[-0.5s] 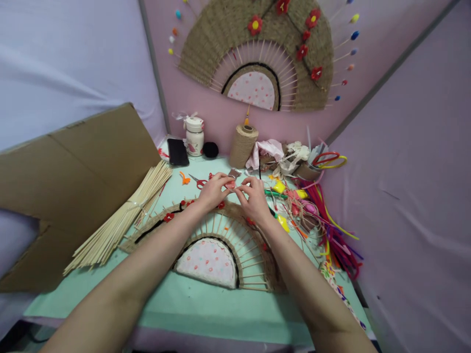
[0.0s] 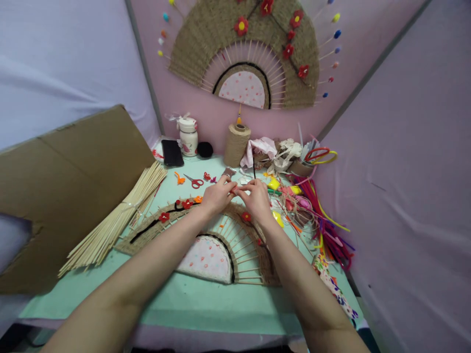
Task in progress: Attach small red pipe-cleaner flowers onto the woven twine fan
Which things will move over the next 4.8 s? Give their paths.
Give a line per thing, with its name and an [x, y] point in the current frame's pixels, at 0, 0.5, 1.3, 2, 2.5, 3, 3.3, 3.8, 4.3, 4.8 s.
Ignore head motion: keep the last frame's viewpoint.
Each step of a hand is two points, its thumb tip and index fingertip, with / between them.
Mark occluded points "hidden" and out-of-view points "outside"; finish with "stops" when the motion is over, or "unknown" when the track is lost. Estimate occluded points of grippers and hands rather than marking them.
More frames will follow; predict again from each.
tiny piece of red clay: hidden hidden hidden [232, 240] [235, 241] [235, 247] [230, 252] [233, 254] [235, 256] [238, 258]
left hand: [236, 191]/[236, 186] [238, 195]/[239, 191] [241, 189]/[240, 195] [234, 237]/[230, 238] [212, 253]/[215, 255] [212, 230]/[224, 232] [213, 227]/[237, 226] [212, 224]/[233, 222] [244, 250]/[245, 254] [234, 234]/[252, 236]
right hand: [237, 187]/[237, 189] [240, 192]/[239, 195] [252, 214]/[252, 212] [237, 242]/[240, 231] [237, 244]/[237, 241] [239, 249]/[235, 249] [234, 251]/[230, 248] [231, 254]/[227, 253] [245, 261]/[246, 247] [253, 271]/[253, 245]

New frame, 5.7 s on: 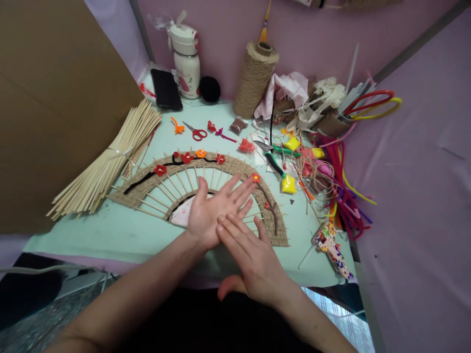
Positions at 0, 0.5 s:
left hand: [203, 174]/[242, 174] [218, 177]/[250, 175]
right hand: [216, 277]/[221, 224] [235, 266]/[253, 208]

